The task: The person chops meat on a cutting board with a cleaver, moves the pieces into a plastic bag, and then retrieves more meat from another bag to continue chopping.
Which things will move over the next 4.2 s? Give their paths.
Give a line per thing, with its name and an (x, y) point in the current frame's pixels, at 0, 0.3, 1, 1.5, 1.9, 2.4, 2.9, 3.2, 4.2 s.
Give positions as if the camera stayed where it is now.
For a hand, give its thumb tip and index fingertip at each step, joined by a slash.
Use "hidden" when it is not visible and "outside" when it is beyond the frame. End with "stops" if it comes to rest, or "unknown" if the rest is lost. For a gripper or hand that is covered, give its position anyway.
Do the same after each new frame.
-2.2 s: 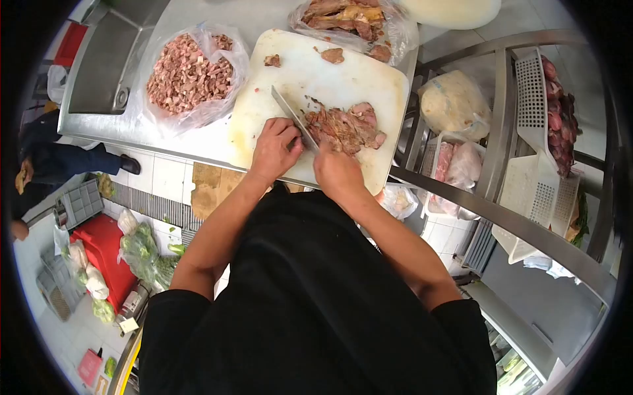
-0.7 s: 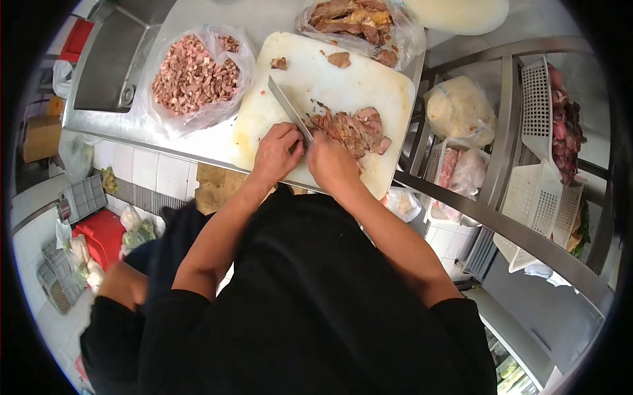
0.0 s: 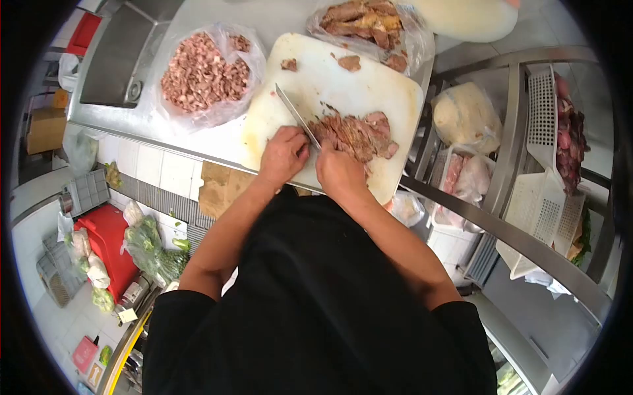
steel cleaver: (298, 117) (346, 108) (416, 173) (416, 179) (408, 169) (411, 149) (397, 154) (398, 149) (391, 155)
pile of sliced cooked meat: (351, 136) (338, 138) (354, 142) (362, 149) (365, 142) (350, 143) (355, 154) (347, 149) (344, 152)
small chunk of cooked meat: (289, 65) (289, 65) (325, 55) hidden hidden hidden hidden hidden hidden
left hand: (305, 146)/(305, 140) (301, 126)/(301, 118) (334, 57)/(333, 49) (400, 123)/(406, 116) (373, 141)/(385, 112) (386, 157)/(398, 125) (361, 157)/(365, 120) (349, 167)/(350, 130) (368, 144)/(370, 128)
right hand: (320, 152)/(328, 152) (357, 151)/(361, 147) (410, 204)/(406, 205) (411, 210)/(408, 212) (405, 201)/(404, 200) (409, 176)/(407, 178) (398, 185)/(396, 186) (396, 186)/(402, 186) (404, 195)/(408, 193)

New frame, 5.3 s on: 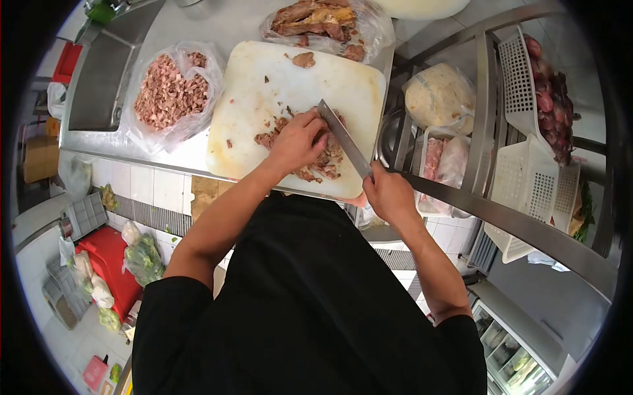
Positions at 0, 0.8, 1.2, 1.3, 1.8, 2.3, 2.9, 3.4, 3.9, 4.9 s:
steel cleaver: (344, 138) (321, 95) (337, 137) (334, 135) (323, 109) (302, 113) (289, 109) (292, 122) (288, 128) (292, 147)
pile of sliced cooked meat: (307, 147) (304, 147) (309, 145) (308, 145) (309, 145) (308, 135) (306, 129) (307, 127) (306, 126) (304, 131)
left hand: (324, 135)/(324, 125) (324, 131)/(324, 122) (320, 136)/(319, 127) (321, 135)/(318, 126) (316, 134)/(316, 126) (314, 141)/(314, 133) (307, 145)/(307, 135) (300, 147)/(301, 138) (295, 147)/(294, 139) (290, 158)/(287, 146)
right hand: (368, 174)/(373, 170) (341, 129)/(347, 129) (365, 168)/(371, 169) (361, 167)/(368, 167) (349, 144)/(356, 146) (332, 142)/(337, 143) (317, 136)/(324, 136) (322, 149)/(329, 149) (318, 153)/(326, 153) (317, 178)/(325, 173)

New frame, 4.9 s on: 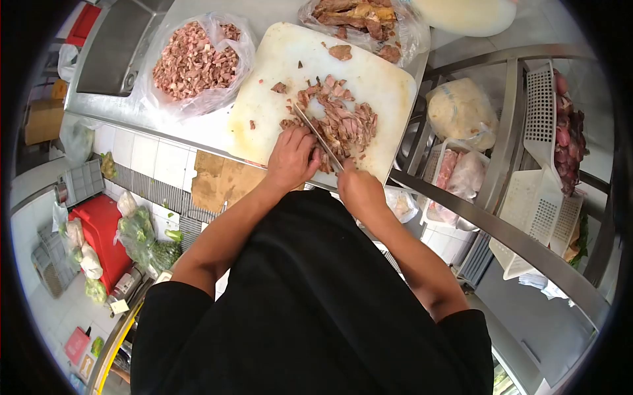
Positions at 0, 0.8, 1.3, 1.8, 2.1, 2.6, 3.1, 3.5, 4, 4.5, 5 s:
steel cleaver: (318, 138) (299, 114) (295, 122) (303, 138) (295, 112) (403, 147) (337, 117) (400, 108) (398, 108) (400, 108) (404, 109)
pile of sliced cooked meat: (334, 123) (335, 120) (330, 122) (330, 123) (333, 121) (337, 132) (326, 144) (333, 134) (330, 132) (345, 135) (347, 139)
left hand: (316, 148)/(316, 136) (308, 148)/(307, 139) (303, 149)/(302, 140) (301, 151)/(299, 144) (294, 139)/(292, 132) (319, 112)/(330, 92) (316, 162)/(337, 123) (349, 155)/(352, 116) (307, 121)/(285, 89) (349, 120)/(354, 98) (368, 136)/(373, 107)
right hand: (340, 172)/(347, 168) (328, 149)/(333, 147) (318, 158)/(325, 152) (327, 173)/(334, 166) (319, 150)/(327, 146) (397, 185)/(405, 180) (366, 149)/(368, 138) (397, 147)/(402, 142) stops

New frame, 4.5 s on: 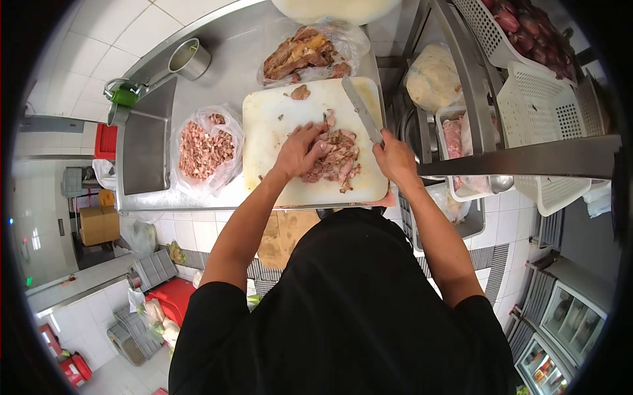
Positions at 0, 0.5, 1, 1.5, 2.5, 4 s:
left hand: (324, 142)/(323, 123) (345, 147)/(340, 122) (338, 164)/(329, 133) (338, 166)/(318, 125) (321, 173)/(290, 142) (357, 128)/(356, 122)
right hand: (376, 143)/(382, 133) (378, 141)/(384, 133) (378, 138)/(382, 133) (377, 138)/(381, 132) (376, 138)/(382, 132) (376, 129)/(381, 125)

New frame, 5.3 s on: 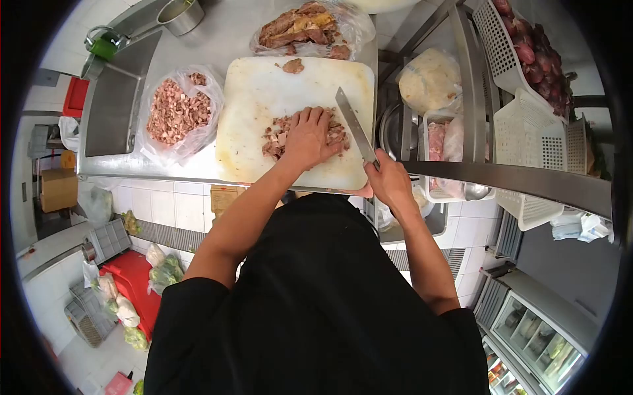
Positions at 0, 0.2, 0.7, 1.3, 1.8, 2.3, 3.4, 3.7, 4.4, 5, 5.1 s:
steel cleaver: (355, 125) (358, 128) (365, 131) (360, 136) (355, 139) (348, 122) (338, 113) (319, 100) (319, 98) (326, 102) (335, 125)
left hand: (340, 145)/(327, 108) (338, 144)/(328, 109) (339, 140)/(330, 112) (338, 137)/(333, 117) (335, 132)/(333, 120) (332, 130)/(331, 119) (324, 127)/(323, 116) (323, 128)/(323, 119) (320, 126)/(317, 119) stops
right hand: (367, 161)/(375, 158) (369, 166)/(376, 162) (374, 168)/(381, 165) (373, 172)/(380, 170) (371, 177)/(378, 172) (369, 156)/(375, 151) (360, 146)/(366, 143) (339, 131)/(345, 128) (341, 128)/(348, 124) (348, 133)/(354, 129) (360, 156)/(366, 154)

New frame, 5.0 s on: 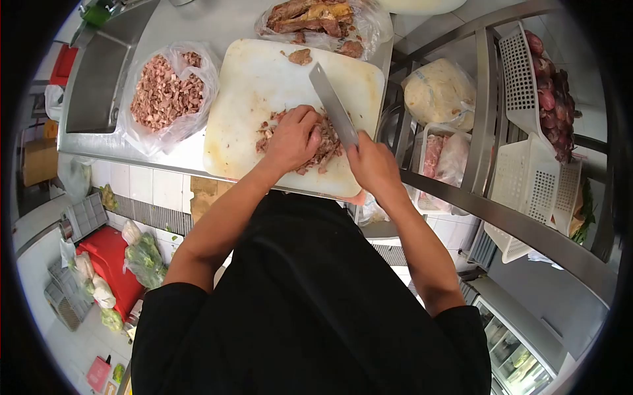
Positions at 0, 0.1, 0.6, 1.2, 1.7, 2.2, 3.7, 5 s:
steel cleaver: (333, 105) (340, 132) (335, 131) (345, 117) (343, 148) (307, 98) (303, 105) (343, 124)
left hand: (318, 128)/(317, 120) (318, 130)/(318, 122) (319, 128)/(317, 122) (324, 160)/(315, 120) (321, 150)/(314, 117) (318, 144)/(314, 129) (309, 142)/(308, 134) (283, 106)/(281, 92)
right hand: (352, 143)/(358, 138) (362, 170)/(368, 167) (355, 168)/(360, 163) (362, 156)/(369, 155) (363, 185)/(370, 186) (327, 137)/(334, 135) (329, 145)/(336, 143) (357, 162)/(367, 161)

